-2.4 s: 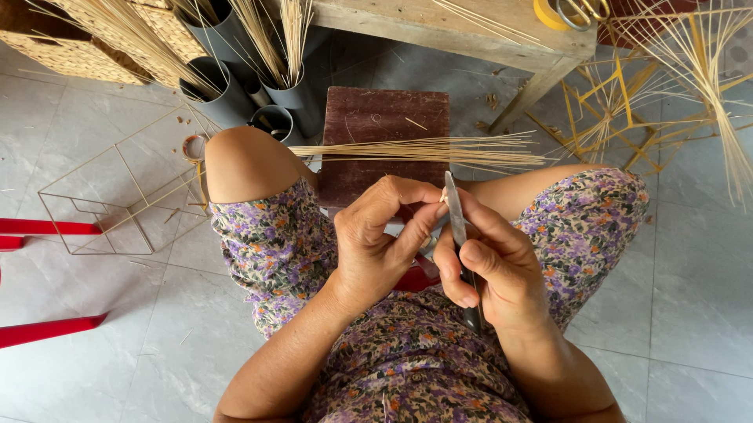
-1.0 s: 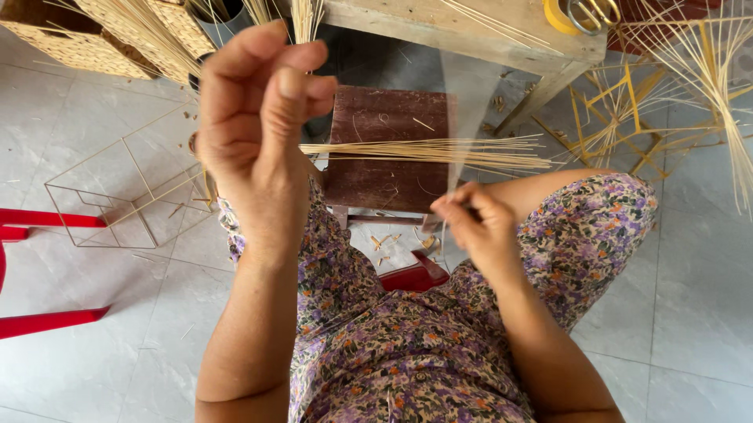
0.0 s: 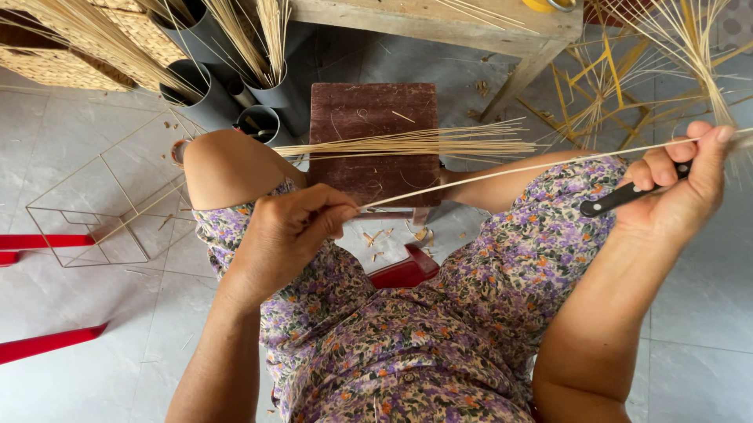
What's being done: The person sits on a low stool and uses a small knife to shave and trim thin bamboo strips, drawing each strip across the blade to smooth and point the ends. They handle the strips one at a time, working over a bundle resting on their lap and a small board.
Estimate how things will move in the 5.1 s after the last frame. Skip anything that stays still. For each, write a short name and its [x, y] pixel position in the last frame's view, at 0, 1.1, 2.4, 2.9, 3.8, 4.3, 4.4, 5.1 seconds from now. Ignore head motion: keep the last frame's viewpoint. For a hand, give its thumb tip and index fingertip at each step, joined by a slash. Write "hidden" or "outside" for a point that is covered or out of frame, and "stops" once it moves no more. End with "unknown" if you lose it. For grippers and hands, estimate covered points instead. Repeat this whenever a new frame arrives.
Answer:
small black-handled knife: [671, 176] [578, 203] [459, 265] [459, 266] [455, 275] [450, 276] [450, 276] [452, 264]
thin bamboo strip: [529, 168] hidden [433, 217] [432, 218] [426, 225] [422, 225] [422, 225] [429, 222]
right hand: [737, 136]/[697, 140] [615, 163]/[576, 155] [471, 257]/[442, 209] [472, 260]/[441, 210] [467, 270]/[437, 221] [463, 274]/[437, 225] [461, 274]/[436, 225] [462, 261]/[442, 218]

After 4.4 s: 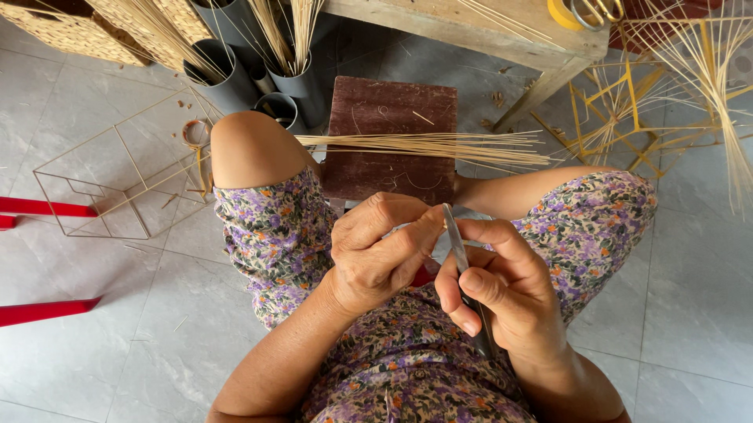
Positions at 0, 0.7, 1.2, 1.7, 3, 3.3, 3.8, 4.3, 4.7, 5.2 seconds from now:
small black-handled knife: [466, 276] [469, 265] [459, 265] [455, 249] [427, 232] [462, 212] [465, 196] [501, 134] [466, 157] [463, 168]
thin bamboo strip: [444, 223] [450, 221] [444, 222] [446, 206] [409, 169] [397, 141] [469, 108] [506, 61] [536, 52] [548, 71]
left hand: [439, 230]/[441, 212] [444, 229]/[443, 212] [439, 224]/[435, 212] [431, 212]/[428, 195] [406, 90]/[412, 78] [360, 69]/[361, 61] [405, 101]/[407, 78] [429, 152]/[437, 146] [435, 140]/[440, 123] [434, 158]/[438, 144]
right hand: [478, 275]/[456, 225] [480, 263]/[462, 219] [470, 258]/[450, 211] [463, 242]/[445, 200] [407, 224]/[394, 224] [456, 191]/[435, 176] [443, 181]/[432, 188] [503, 113]/[470, 101] [454, 145]/[443, 123] [453, 162]/[444, 151]

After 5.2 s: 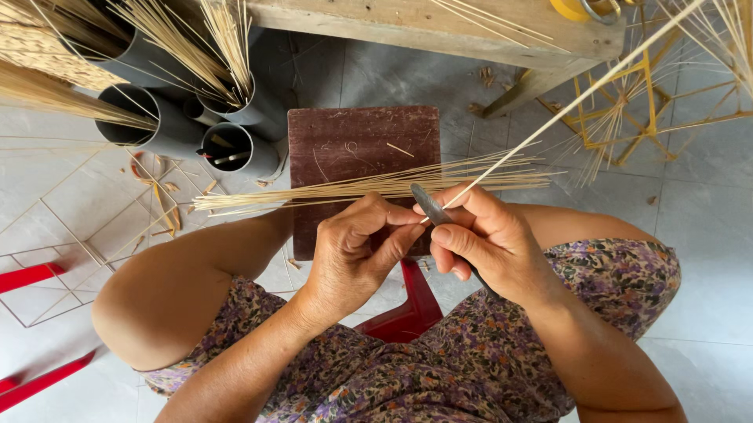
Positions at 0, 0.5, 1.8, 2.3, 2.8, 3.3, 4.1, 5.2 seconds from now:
small black-handled knife: [453, 239] [463, 228] [459, 236] [471, 226] [450, 238] [474, 226] [496, 213] [469, 224]
thin bamboo strip: [553, 121] [561, 126] [562, 123] [544, 121] [545, 125] [551, 128] [500, 172] [471, 175]
left hand: [418, 233]/[421, 217] [416, 239]/[417, 228] [418, 225]/[428, 218] [418, 230]/[428, 219] [415, 231]/[424, 225] [413, 239]/[419, 236] [410, 236]/[412, 234] [396, 234]/[402, 233]
right hand: [440, 232]/[429, 215] [452, 221]/[437, 206] [446, 227]/[431, 209] [460, 217]/[446, 200] [443, 231]/[433, 220] [466, 210]/[460, 198] [485, 195]/[476, 186] [457, 211]/[434, 192]

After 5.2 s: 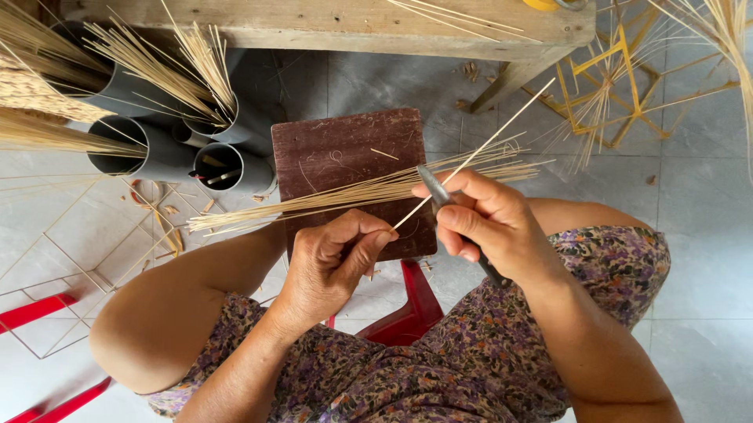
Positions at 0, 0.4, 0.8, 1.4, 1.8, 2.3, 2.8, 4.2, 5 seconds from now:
small black-handled knife: [456, 222] [526, 181] [509, 187] [445, 231] [500, 207] [445, 229] [450, 235] [451, 232] [453, 223]
thin bamboo strip: [453, 173] [435, 196] [352, 112] [453, 159] [553, 129] [540, 106] [540, 116] [537, 111] [558, 106]
left hand: [384, 238]/[391, 237] [372, 239]/[379, 239] [332, 171]/[341, 166] [322, 181]/[322, 177] [372, 215]/[371, 199] [405, 223]/[416, 204] [409, 239]/[418, 221] [412, 233]/[413, 228] [416, 224]/[422, 214]
right hand: [443, 210]/[420, 193] [531, 148]/[513, 131] [521, 154]/[496, 149] [441, 211]/[416, 160] [495, 180]/[476, 139] [442, 220]/[427, 189] [446, 221]/[429, 201] [446, 217]/[430, 206] [452, 209]/[434, 198]

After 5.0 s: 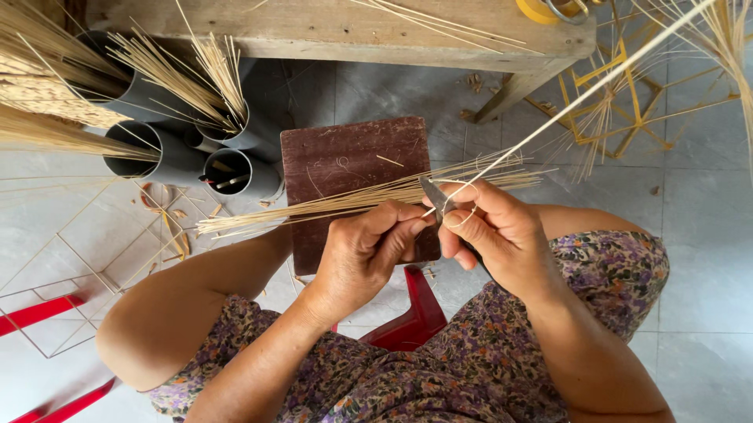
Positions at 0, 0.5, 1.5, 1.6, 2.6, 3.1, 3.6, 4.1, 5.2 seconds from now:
small black-handled knife: [456, 228] [504, 207] [574, 175] [576, 174] [659, 181] [683, 178] [674, 193] [670, 233] [542, 164]
thin bamboo strip: [559, 115] [571, 120] [539, 148] [533, 152] [315, 104] [398, 104] [419, 115] [449, 119] [460, 124]
left hand: [420, 228]/[426, 219] [401, 236]/[405, 230] [318, 267]/[325, 258] [304, 271]/[313, 260] [256, 194]/[270, 185] [315, 204]/[325, 197] [328, 209]/[338, 203] [346, 208]/[355, 201] [360, 210]/[369, 202]
right hand: [455, 214]/[438, 203] [496, 183]/[477, 173] [580, 142]/[563, 126] [585, 141]/[569, 125] [722, 125]/[701, 108] [743, 131]/[728, 126] [670, 146]/[666, 135] [654, 192]/[645, 183] [515, 141]/[527, 142]

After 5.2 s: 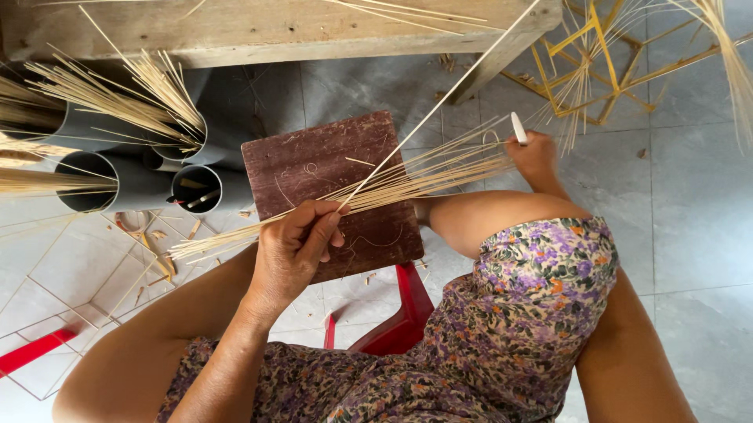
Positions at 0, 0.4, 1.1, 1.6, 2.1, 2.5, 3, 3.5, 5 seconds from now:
small black-handled knife: [524, 141] [663, 126] [420, 261] [422, 259] [426, 256] [444, 243] [536, 178] [603, 146] [614, 172]
thin bamboo strip: [429, 115] [427, 106] [480, 100] [496, 101] [525, 109] [529, 113] [545, 122] [538, 127] [414, 94]
left hand: [336, 217]/[345, 207] [343, 216]/[352, 201] [373, 231]/[379, 224] [377, 236]/[385, 222] [383, 244]/[385, 229] [378, 247]/[383, 231] [363, 252]/[370, 235] [326, 242]/[334, 227] [347, 213]/[356, 197]
right hand: [493, 121]/[506, 120] [658, 79]/[634, 66] [401, 243]/[374, 206] [405, 244]/[377, 209] [413, 239]/[390, 222] [433, 215]/[411, 207] [532, 143]/[511, 128] [626, 91]/[604, 91] [631, 137]/[639, 89]

